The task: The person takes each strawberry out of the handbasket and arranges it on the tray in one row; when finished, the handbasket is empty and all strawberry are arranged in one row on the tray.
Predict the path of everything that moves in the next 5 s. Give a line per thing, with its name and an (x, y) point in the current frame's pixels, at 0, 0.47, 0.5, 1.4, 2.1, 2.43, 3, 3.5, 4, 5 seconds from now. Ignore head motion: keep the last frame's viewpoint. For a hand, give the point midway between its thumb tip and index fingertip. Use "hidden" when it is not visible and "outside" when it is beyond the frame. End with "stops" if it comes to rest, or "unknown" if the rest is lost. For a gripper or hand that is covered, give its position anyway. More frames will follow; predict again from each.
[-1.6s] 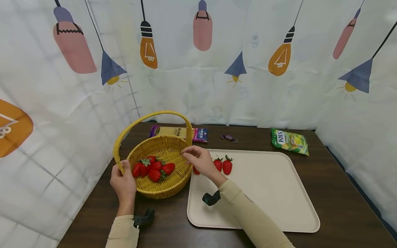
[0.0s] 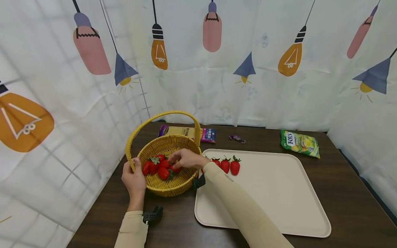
red strawberry: (176, 169) (172, 178) (172, 178) (170, 184) (175, 172) (192, 159) (222, 156) (239, 159) (251, 162) (249, 170)
right hand: (163, 167) (164, 177) (164, 178) (162, 187) (162, 172) (182, 158) (214, 154) (233, 155) (246, 158) (244, 166)

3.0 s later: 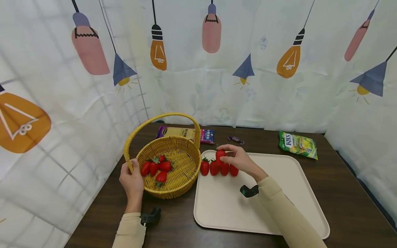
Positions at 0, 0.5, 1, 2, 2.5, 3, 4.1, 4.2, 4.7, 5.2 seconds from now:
red strawberry: (221, 157) (238, 160) (250, 164) (248, 171) (245, 172) stops
right hand: (213, 155) (232, 156) (245, 160) (243, 167) (242, 169) (241, 168) (249, 158) (246, 155) (204, 159) (171, 170)

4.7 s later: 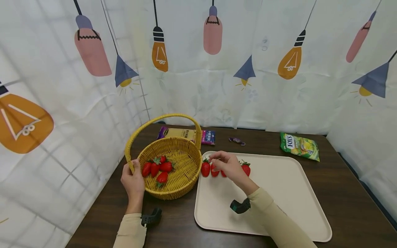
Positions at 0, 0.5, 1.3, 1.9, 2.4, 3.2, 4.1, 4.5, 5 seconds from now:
red strawberry: (163, 178) (163, 178) (163, 178) (163, 178) (164, 183) (165, 185) (178, 179) (184, 172) (202, 164)
right hand: (205, 160) (171, 171) (162, 164) (155, 173) (153, 181) (155, 190) (163, 180) (171, 171) (191, 160)

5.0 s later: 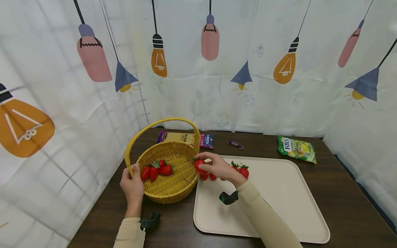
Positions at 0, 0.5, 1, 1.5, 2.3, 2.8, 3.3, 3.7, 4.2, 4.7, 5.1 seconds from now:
red strawberry: (200, 167) (222, 166) (237, 165) (252, 166) (261, 173) (258, 175) (254, 176) stops
right hand: (190, 163) (212, 164) (231, 162) (248, 161) (256, 169) (253, 171) (251, 173) (250, 172) (251, 171) (257, 162) (233, 157)

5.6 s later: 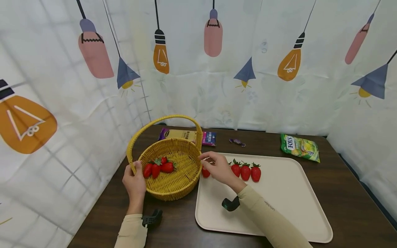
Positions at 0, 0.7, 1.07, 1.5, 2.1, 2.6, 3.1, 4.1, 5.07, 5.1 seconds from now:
red strawberry: (167, 167) (167, 167) (167, 167) (167, 168) (167, 176) (167, 174) (171, 170) (200, 166) (238, 166) (240, 165)
right hand: (194, 161) (169, 159) (164, 162) (159, 169) (160, 177) (158, 176) (162, 169) (193, 162) (231, 163) (233, 163)

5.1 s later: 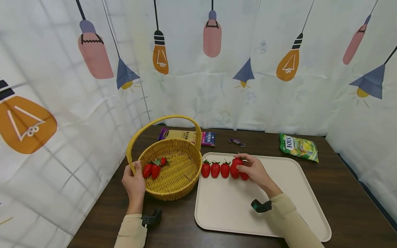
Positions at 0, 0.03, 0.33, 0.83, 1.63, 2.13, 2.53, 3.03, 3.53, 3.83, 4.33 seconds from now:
red strawberry: (237, 165) (239, 165) (252, 166) (269, 164) (271, 171) (268, 174) stops
right hand: (230, 163) (232, 163) (246, 164) (265, 161) (266, 167) (264, 170) (264, 170) (264, 172) (262, 172) (262, 172) (270, 164)

